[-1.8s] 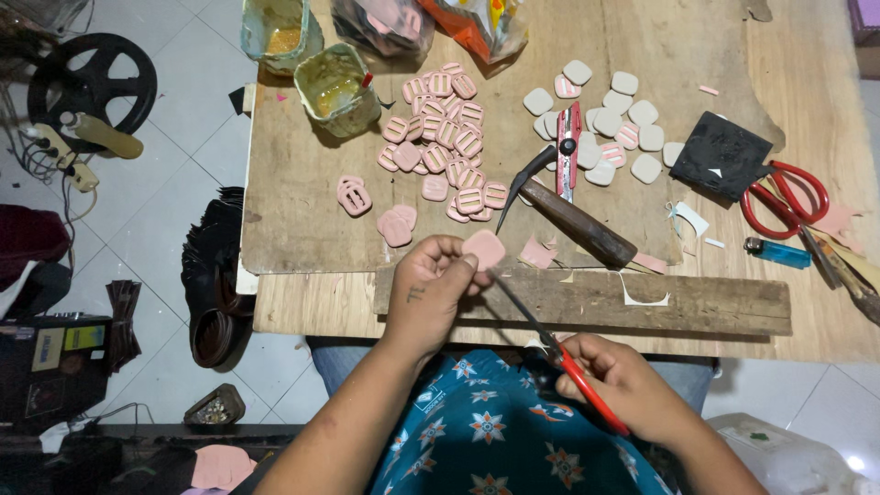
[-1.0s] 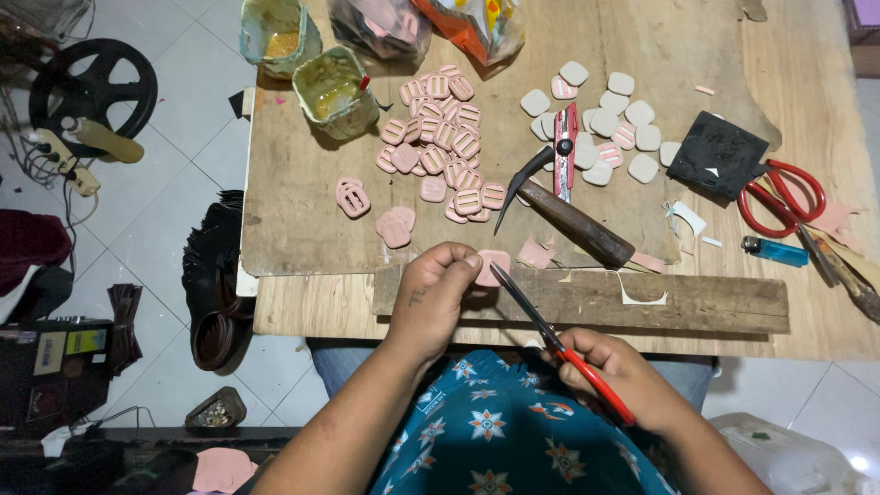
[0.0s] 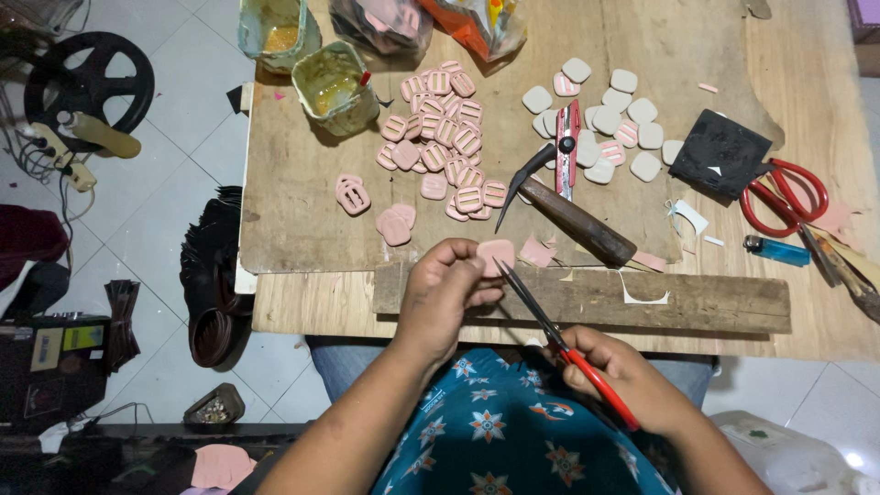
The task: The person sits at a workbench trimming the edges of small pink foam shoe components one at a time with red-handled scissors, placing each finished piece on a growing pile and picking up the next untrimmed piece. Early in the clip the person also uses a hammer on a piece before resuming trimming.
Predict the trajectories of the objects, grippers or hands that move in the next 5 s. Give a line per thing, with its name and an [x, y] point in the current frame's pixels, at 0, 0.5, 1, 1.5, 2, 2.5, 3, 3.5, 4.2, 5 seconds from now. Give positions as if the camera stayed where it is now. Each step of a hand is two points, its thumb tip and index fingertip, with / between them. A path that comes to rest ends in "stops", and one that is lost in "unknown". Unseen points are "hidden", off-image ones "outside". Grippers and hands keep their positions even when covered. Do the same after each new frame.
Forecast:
red-handled scissors with dark blades: [560, 345] [552, 346] [551, 343] [548, 343] [544, 342] [541, 339] [542, 338] [544, 336] [549, 345] [542, 344]
pink rounded-square foam piece: [495, 257] [490, 272] [487, 272] [478, 258] [481, 262] [477, 260] [481, 264] [483, 266] [487, 263] [472, 259]
left hand: [476, 260]/[486, 256] [473, 257]/[485, 275] [469, 255]/[483, 270] [477, 268]/[473, 245] [481, 273]/[477, 260] [477, 268]/[470, 254] [472, 269]/[472, 261] [474, 268]/[474, 264] [470, 264]/[468, 255] [456, 258]/[455, 249]
right hand: [561, 373]/[560, 368] [554, 378]/[548, 362] [550, 378]/[567, 373] [547, 381]/[550, 361] [543, 382]/[553, 364] [537, 377]/[551, 351] [540, 373]/[553, 359] [537, 370]/[564, 363] [547, 378]/[541, 359] [544, 380]/[554, 375]

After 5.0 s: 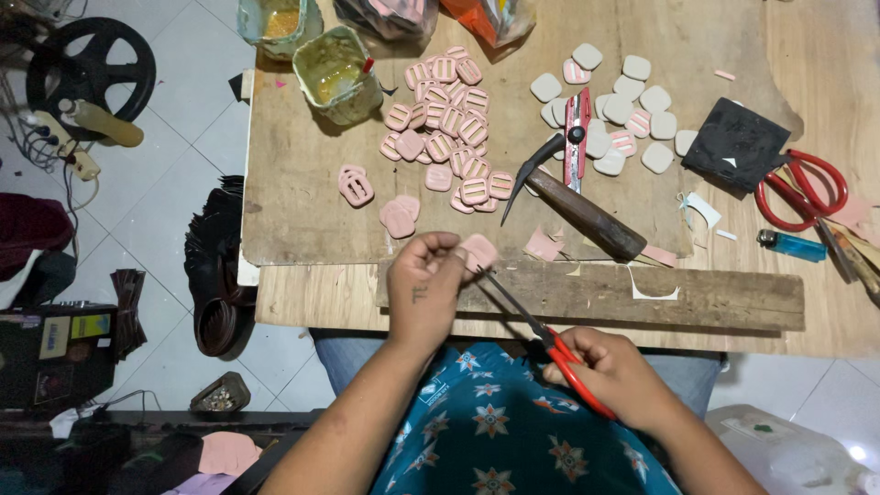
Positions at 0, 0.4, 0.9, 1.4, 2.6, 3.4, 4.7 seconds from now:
red-handled scissors with dark blades: [547, 338] [584, 275] [581, 275] [577, 277] [566, 333] stops
pink rounded-square foam piece: [477, 253] [380, 208] hidden hidden [396, 218] stops
pink rounded-square foam piece: [439, 176] [439, 176] [439, 176] [444, 180] [506, 242] [502, 252] [501, 257]
left hand: [461, 251]/[460, 241] [376, 210]/[368, 193] [399, 203]/[399, 192] [444, 180]/[434, 159] [491, 244]/[502, 231] [486, 244]/[501, 234] [485, 250]/[501, 241]
right hand: [549, 374]/[559, 369] [587, 315]/[607, 294] [583, 316]/[609, 296] [579, 314]/[608, 297] [577, 354]/[549, 346] [569, 362]/[563, 354] [565, 368]/[572, 363]

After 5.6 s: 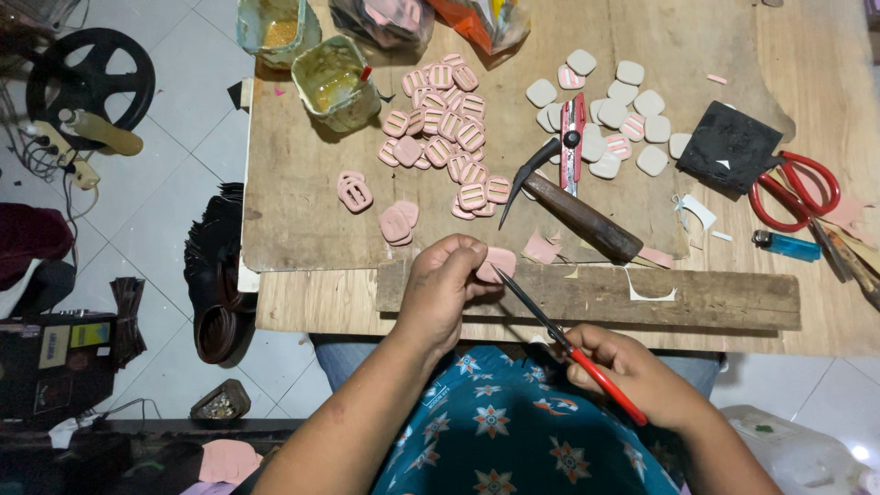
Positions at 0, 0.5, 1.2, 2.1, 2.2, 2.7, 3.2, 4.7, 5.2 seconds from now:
red-handled scissors with dark blades: [564, 342] [563, 339] [566, 339] [565, 340] [566, 340] [566, 346] [564, 343] [569, 326] [568, 324]
pink rounded-square foam piece: [496, 265] [498, 264] [499, 254] [499, 269] [500, 268] [502, 262] [496, 263] [395, 216] [395, 216]
pink slotted foam buckle piece: [472, 197] [472, 197] [472, 197] [472, 197] [472, 197] [472, 197] [472, 197] [477, 196] [501, 225]
left hand: [478, 249]/[486, 259] [478, 249]/[490, 264] [491, 256]/[494, 249] [482, 260]/[495, 271] [486, 259]/[493, 265] [485, 265]/[488, 251] [478, 247]/[489, 259] [483, 212]/[471, 201] [489, 225]/[493, 213]
right hand: [565, 374]/[556, 358] [564, 370]/[561, 362] [569, 368]/[558, 352] [565, 372]/[565, 367] [564, 373]/[570, 363] [565, 379]/[559, 357] [565, 370]/[557, 359] [567, 358]/[565, 343] [572, 357]/[557, 341]

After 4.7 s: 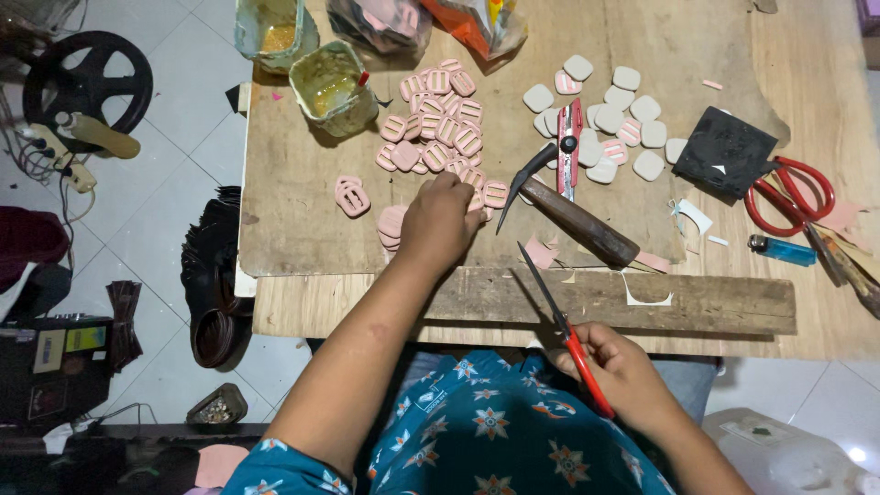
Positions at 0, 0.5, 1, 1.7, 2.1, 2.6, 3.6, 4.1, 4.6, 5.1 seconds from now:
red-handled scissors with dark blades: [567, 330] [565, 329] [564, 338] [560, 344] [560, 342] [563, 344] [556, 341] [556, 341] stops
pink slotted foam buckle piece: [474, 201] [499, 230] [499, 254] [500, 259] [500, 257] [499, 255] [496, 257] [495, 257] [493, 253] [494, 266]
left hand: [481, 216]/[469, 206] [486, 229]/[491, 218] [484, 244]/[496, 232] [485, 254]/[499, 243] [483, 256]/[493, 244] [486, 260]/[496, 246] [485, 260]/[490, 249] [482, 262]/[488, 251] [482, 264]/[488, 238] [474, 254]/[489, 265]
right hand: [564, 362]/[563, 347] [569, 361]/[555, 345] [570, 363]/[551, 357] [562, 369]/[553, 358] stops

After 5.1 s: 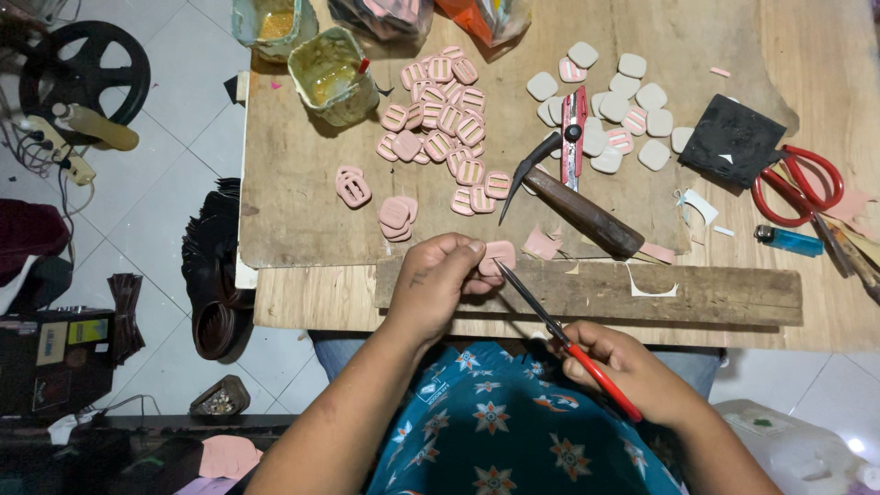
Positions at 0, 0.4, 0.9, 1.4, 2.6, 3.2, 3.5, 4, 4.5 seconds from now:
left hand: [477, 245]/[491, 256] [474, 246]/[491, 263] [480, 250]/[485, 237] [481, 247]/[484, 250] [486, 252]/[496, 255] [481, 247]/[490, 251] [480, 250]/[490, 258] stops
right hand: [563, 368]/[556, 355] [556, 370]/[564, 361] [565, 364]/[564, 339] [569, 367]/[563, 358] [562, 363]/[559, 360] [567, 366]/[565, 359] [562, 365]/[556, 355] stops

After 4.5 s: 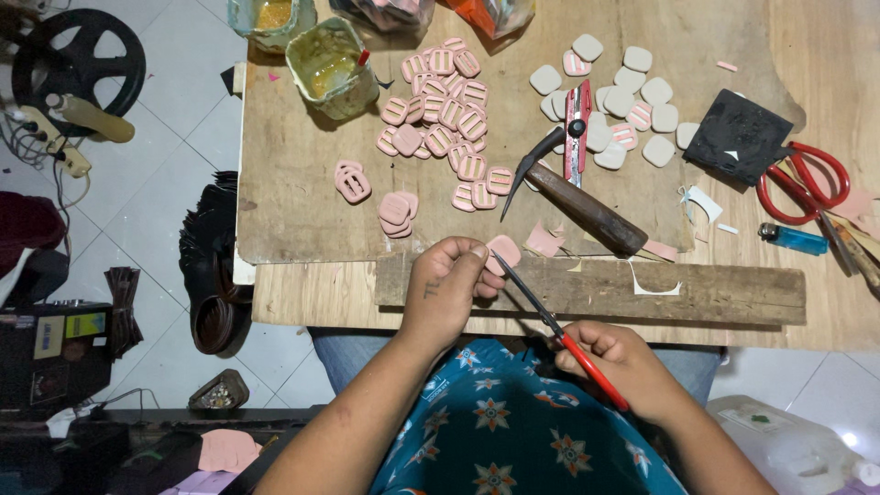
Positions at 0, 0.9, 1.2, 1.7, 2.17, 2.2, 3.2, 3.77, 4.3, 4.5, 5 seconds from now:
red-handled scissors with dark blades: [560, 333] [560, 337] [561, 338] [559, 331] [569, 316] [569, 316] [566, 317] [559, 324] stops
pink slotted foam buckle piece: [502, 253] [497, 252] [495, 256] [491, 264] [401, 202] [401, 201] [397, 193] stops
pink slotted foam buckle piece: [462, 197] [462, 197] [462, 197] [462, 197] [462, 197] [462, 197] [477, 225] [494, 223] [501, 239] stops
left hand: [481, 249]/[491, 257] [475, 243]/[485, 246] [478, 246]/[490, 260] [476, 242]/[491, 262] [392, 194]/[392, 178] [391, 193]/[390, 176] [469, 226]/[467, 214] [482, 224]/[484, 210] [483, 232]/[487, 218] [484, 238]/[495, 228] [481, 240]/[489, 230]
right hand: [560, 359]/[553, 354] [560, 367]/[553, 351] [557, 366]/[558, 357] [554, 365]/[578, 366] [564, 351]/[567, 338] [563, 350]/[568, 338] [565, 342]/[552, 330] [558, 346]/[546, 338] [563, 342]/[546, 339] [565, 344]/[551, 344] [559, 346]/[556, 345]

